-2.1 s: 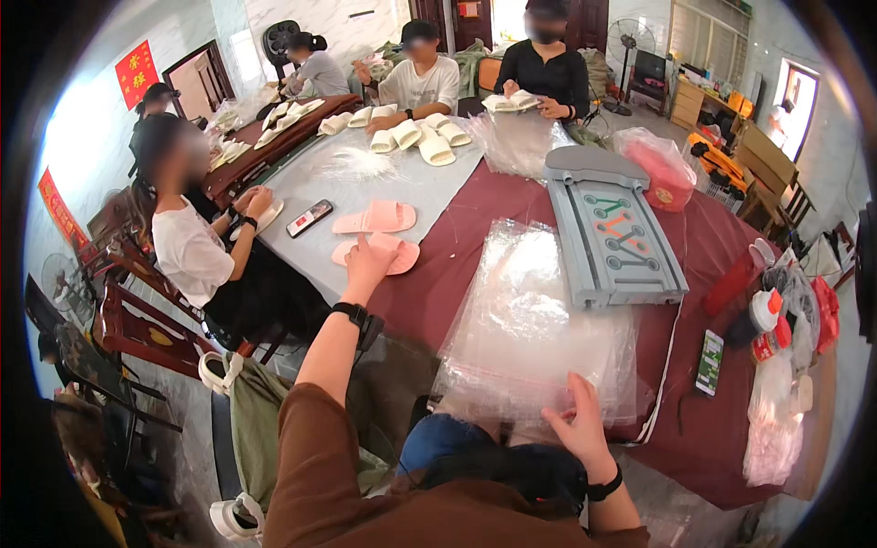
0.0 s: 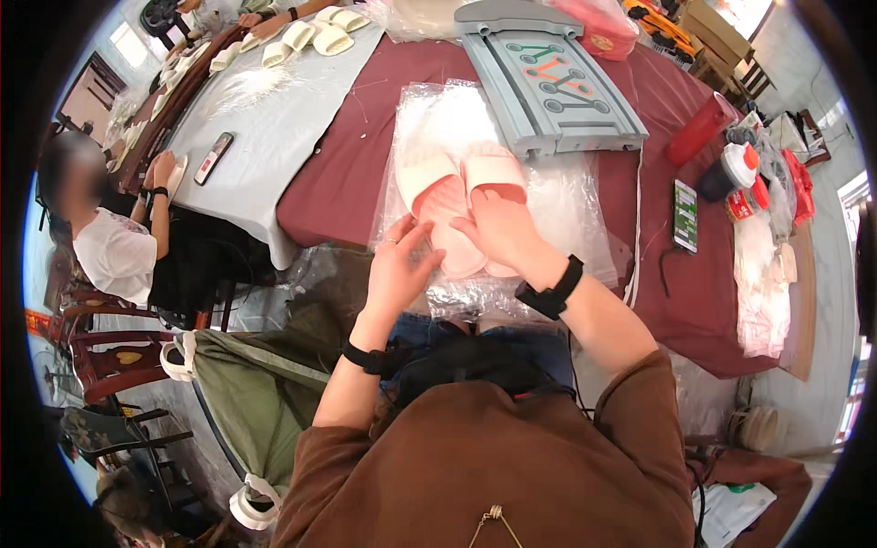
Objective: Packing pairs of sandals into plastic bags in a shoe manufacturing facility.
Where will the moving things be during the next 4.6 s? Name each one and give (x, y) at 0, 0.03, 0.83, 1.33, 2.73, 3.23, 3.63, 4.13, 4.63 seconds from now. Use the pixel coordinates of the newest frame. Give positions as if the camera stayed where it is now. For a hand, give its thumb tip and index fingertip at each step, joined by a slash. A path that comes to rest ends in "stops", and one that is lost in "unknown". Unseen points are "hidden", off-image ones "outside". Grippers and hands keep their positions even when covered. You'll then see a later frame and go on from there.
pair of pink sandals: (463, 203) (462, 203) (471, 194) (529, 238) (565, 212) (543, 246) (506, 299) (500, 302) (479, 331)
clear plastic bag: hidden hidden hidden (444, 183) (379, 205) (411, 194) (418, 188) (417, 190) (412, 178)
left hand: (440, 253)/(429, 225) (441, 255)/(430, 227) (438, 267)/(422, 226) (473, 265)/(459, 213) (418, 277)/(407, 237) (461, 270)/(469, 228) (453, 256)/(465, 221) (450, 258)/(464, 224) (440, 222)/(455, 203)
right hand: (460, 222)/(475, 202) (457, 219)/(474, 200) (489, 188)/(500, 189) (540, 238)/(548, 234) (562, 207)/(570, 212) (549, 249)/(553, 231) (528, 289)/(528, 264) (523, 294)/(524, 268) (510, 313)/(505, 285)

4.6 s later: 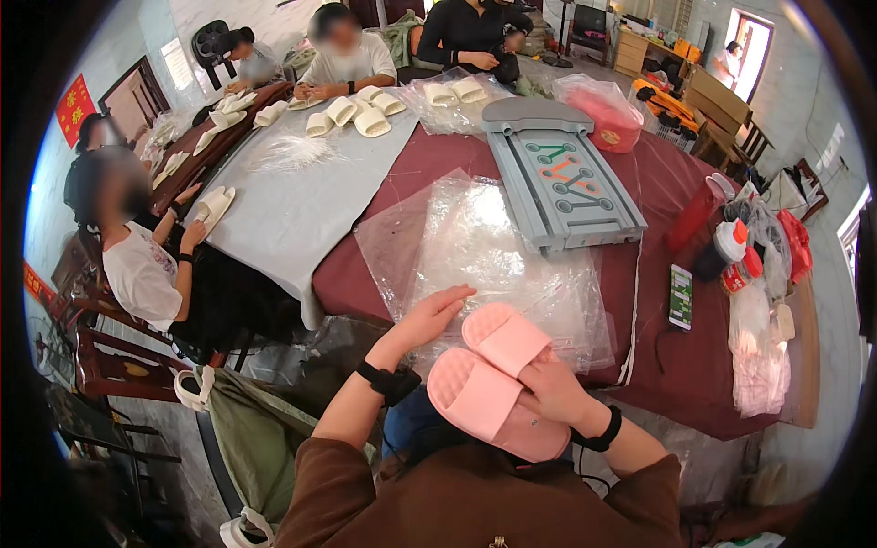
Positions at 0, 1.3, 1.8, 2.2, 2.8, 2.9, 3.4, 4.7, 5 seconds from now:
pair of pink sandals: (499, 381) (450, 269) (442, 295) (442, 295) (442, 295) (442, 295) (453, 297) (460, 291) (451, 289)
clear plastic bag: (438, 267) (447, 302) (461, 308) (459, 310) (462, 313) (461, 313) (455, 305) (455, 294) (449, 290)
left hand: (461, 307)/(474, 291) (432, 368)/(442, 328) (394, 370)/(411, 343) (395, 368)/(397, 354) (392, 340)/(390, 338) (392, 337)/(386, 332) (389, 337)/(390, 330) (443, 311)/(437, 294) (429, 325)/(435, 300)
right hand: (516, 389)/(513, 364) (460, 328)/(457, 297) (554, 324)/(542, 304) (539, 344)/(534, 336) (527, 312)/(538, 296) (530, 307)/(541, 287) (485, 336)/(490, 317) (488, 324)/(513, 282) (507, 312)/(528, 281)

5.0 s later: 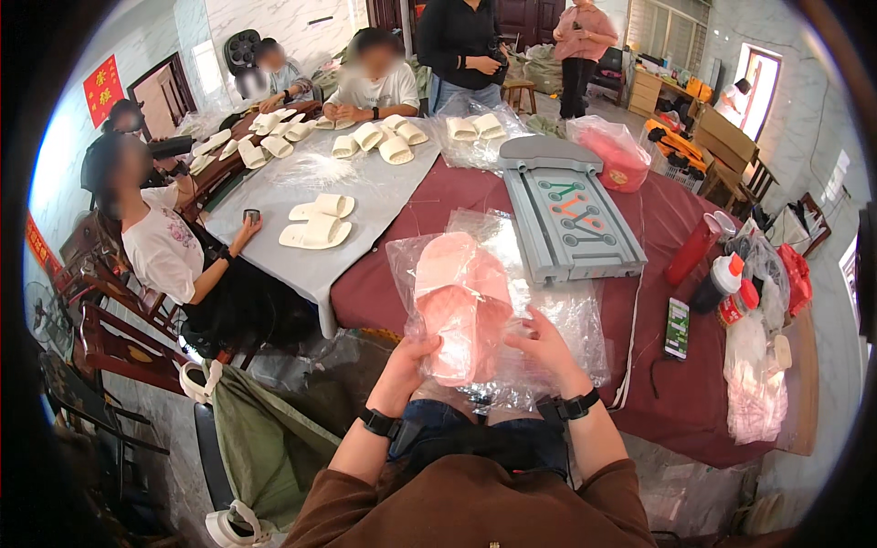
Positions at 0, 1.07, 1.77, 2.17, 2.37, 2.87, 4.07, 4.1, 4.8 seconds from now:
pair of pink sandals: (462, 304) (255, 443) (321, 429) hidden hidden hidden hidden hidden hidden
clear plastic bag: (458, 310) (257, 445) (321, 430) hidden hidden hidden hidden hidden hidden
green woven sack: (269, 437) (269, 437) (276, 437) (269, 433) (259, 426) (271, 428) (271, 411) stops
left hand: (438, 338)/(445, 317) (257, 446)/(250, 441) (359, 439)/(318, 434) (312, 436)/(318, 436) (198, 406)/(208, 399) (379, 419)/(363, 423) (344, 367)/(307, 343) (342, 350)/(308, 326) (334, 223)/(306, 220)

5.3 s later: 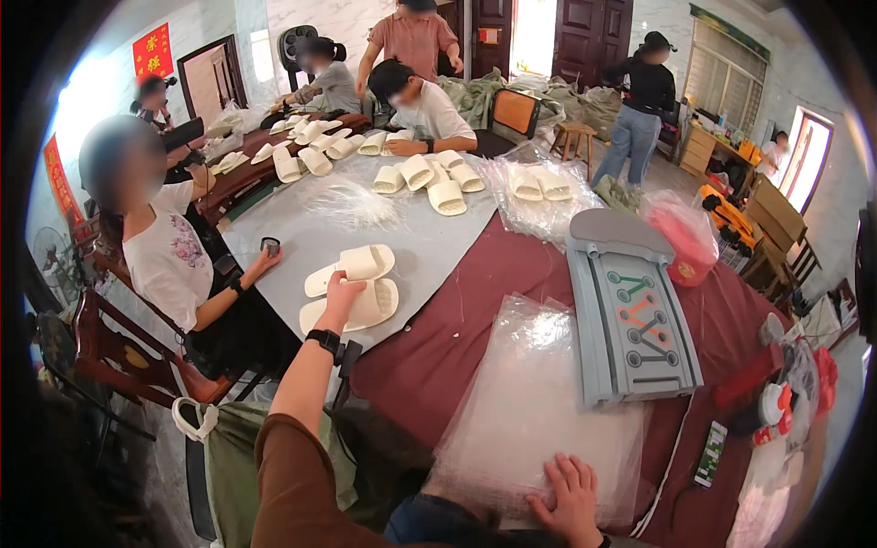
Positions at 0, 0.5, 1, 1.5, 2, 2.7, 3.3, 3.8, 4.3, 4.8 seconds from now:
pair of cream sandals: (351, 289) (492, 423) (535, 443) (527, 440) (525, 429) (537, 428) (565, 477) (604, 487) (634, 496) (635, 504)
left hand: (365, 282)/(352, 271) (473, 362)/(488, 354) (526, 421)/(532, 409) (499, 467)/(491, 431) (496, 466)/(494, 433) (493, 470)/(481, 433) (498, 476)/(501, 435) (502, 486)/(520, 450) (514, 463)/(538, 431) (512, 478)/(531, 457)
right hand: (529, 500)/(550, 469) (538, 490)/(556, 460) (563, 469)/(579, 442) (548, 456)/(578, 422) (530, 425)/(549, 413) (539, 406)/(549, 412) (557, 455)/(570, 460) (611, 470)/(614, 477) (643, 481)/(642, 486) (640, 493)/(641, 489)

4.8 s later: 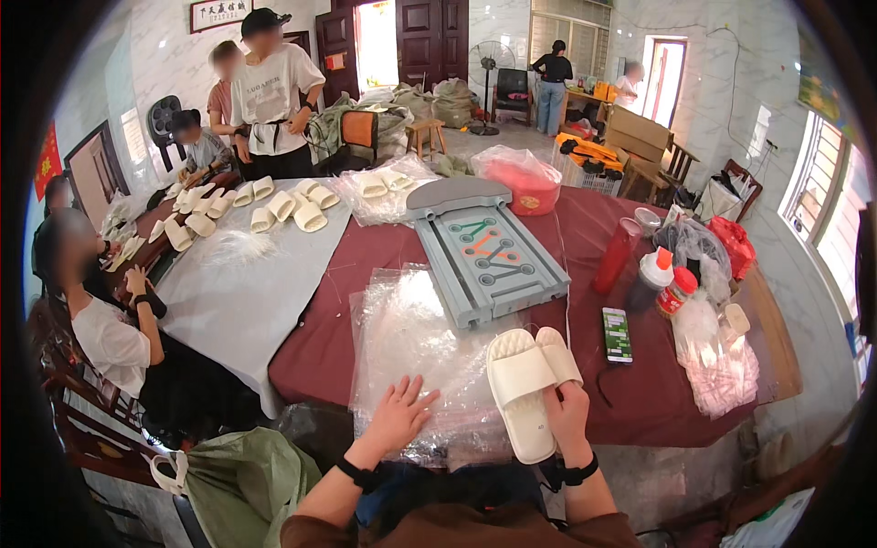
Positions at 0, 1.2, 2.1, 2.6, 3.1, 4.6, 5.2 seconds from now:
pair of cream sandals: (532, 386) (480, 436) (477, 431) (419, 373) (380, 353) (380, 376) (380, 376)
clear plastic bag: (418, 367) (366, 368) (371, 364) (385, 377) (377, 383) (413, 395) (413, 400)
left hand: (429, 415)/(437, 392) (422, 407)/(415, 380) (417, 404)/(425, 380) (432, 417)/(447, 385) (423, 430)/(449, 405) (352, 408)/(328, 386) (345, 417)/(336, 396)
right hand: (547, 384)/(549, 382) (495, 432)/(505, 428) (490, 428)/(504, 425) (428, 387)/(432, 382) (383, 355)/(393, 354) (481, 375)/(478, 373) (478, 363)/(481, 349)

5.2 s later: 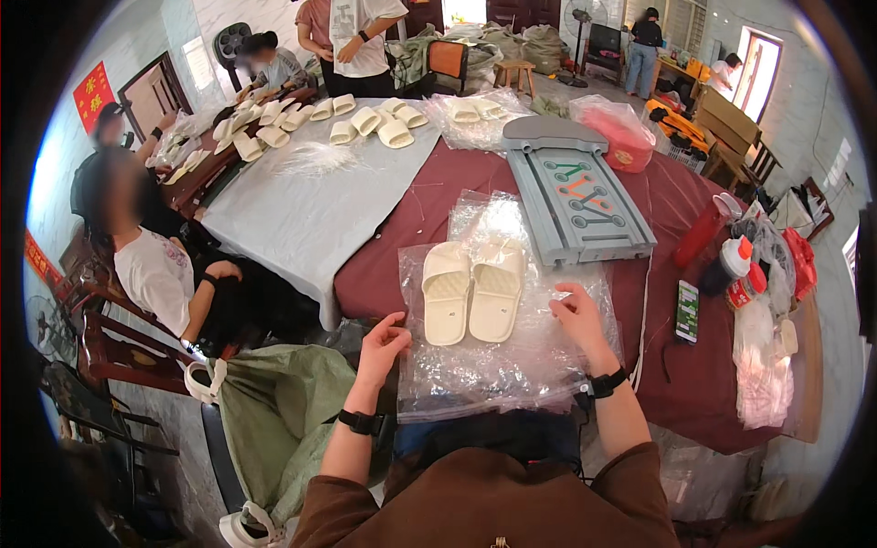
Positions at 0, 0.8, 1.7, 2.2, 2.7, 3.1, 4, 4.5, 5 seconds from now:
pair of cream sandals: (473, 292) (473, 292) (468, 308) (463, 312) (465, 315) (473, 290) (242, 363) hidden hidden
clear plastic bag: (482, 330) (480, 328) (468, 319) (457, 320) (458, 319) (465, 298) (240, 362) hidden hidden
left hand: (408, 337)/(403, 314) (410, 345)/(414, 346) (421, 335)/(415, 333) (415, 332)/(416, 323) (422, 326)/(428, 318) (423, 320)/(438, 306) (247, 383)/(229, 378) (343, 443)/(340, 444) (343, 434)/(340, 439)
right hand: (555, 305)/(560, 291) (553, 331)/(557, 339) (493, 321)/(510, 294) (508, 323)/(538, 286) (509, 326)/(533, 291) (509, 317)/(511, 296) (521, 345)/(533, 310) stops

